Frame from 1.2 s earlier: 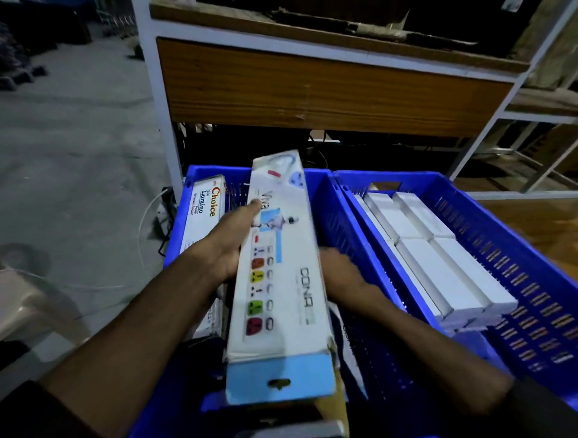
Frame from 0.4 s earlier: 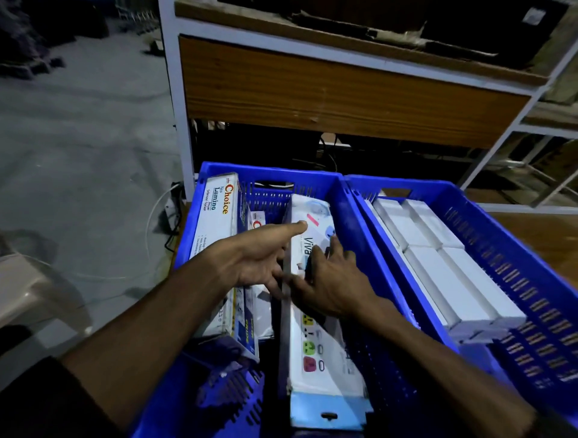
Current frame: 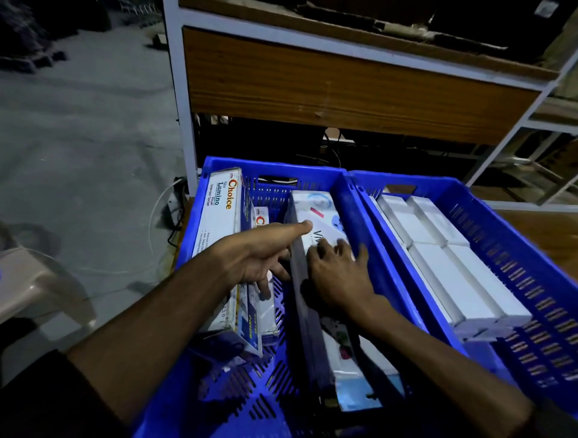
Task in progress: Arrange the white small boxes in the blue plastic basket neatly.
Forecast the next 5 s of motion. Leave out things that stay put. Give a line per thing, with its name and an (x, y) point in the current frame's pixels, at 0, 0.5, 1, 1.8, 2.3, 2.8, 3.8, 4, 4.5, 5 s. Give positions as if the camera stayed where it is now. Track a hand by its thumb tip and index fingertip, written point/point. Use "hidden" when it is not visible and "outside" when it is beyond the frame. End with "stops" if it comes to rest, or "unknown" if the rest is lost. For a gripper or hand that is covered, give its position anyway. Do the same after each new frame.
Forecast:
white and dark blue Choice extension socket box: (226, 257) (226, 257) (226, 257) (277, 222) (264, 201) (256, 188) (240, 271) (239, 273) (242, 254) (243, 255)
left hand: (310, 223)/(291, 242) (284, 191)/(294, 191) (246, 170)/(260, 169) (273, 182)/(261, 201) unknown
right hand: (302, 282)/(319, 255) (280, 253)/(286, 245) (234, 260)/(255, 228) (304, 221)/(303, 204) (254, 288)/(273, 282) (266, 264)/(267, 288) (255, 265)/(270, 247) (250, 327)/(261, 257) (272, 270)/(274, 258) (305, 250)/(300, 243)

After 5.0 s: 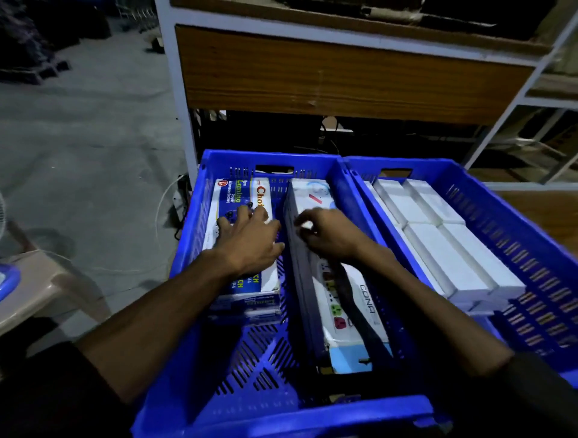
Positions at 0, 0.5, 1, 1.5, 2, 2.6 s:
left hand: (284, 242)/(276, 229) (420, 231)/(415, 209) (492, 276)/(477, 247) (490, 295)/(485, 256) (450, 309)/(482, 251) (497, 272)/(471, 236)
right hand: (300, 232)/(296, 226) (434, 207)/(416, 202) (490, 252)/(487, 249) (468, 216)/(465, 213) (456, 225)/(454, 221) (453, 214)/(449, 210)

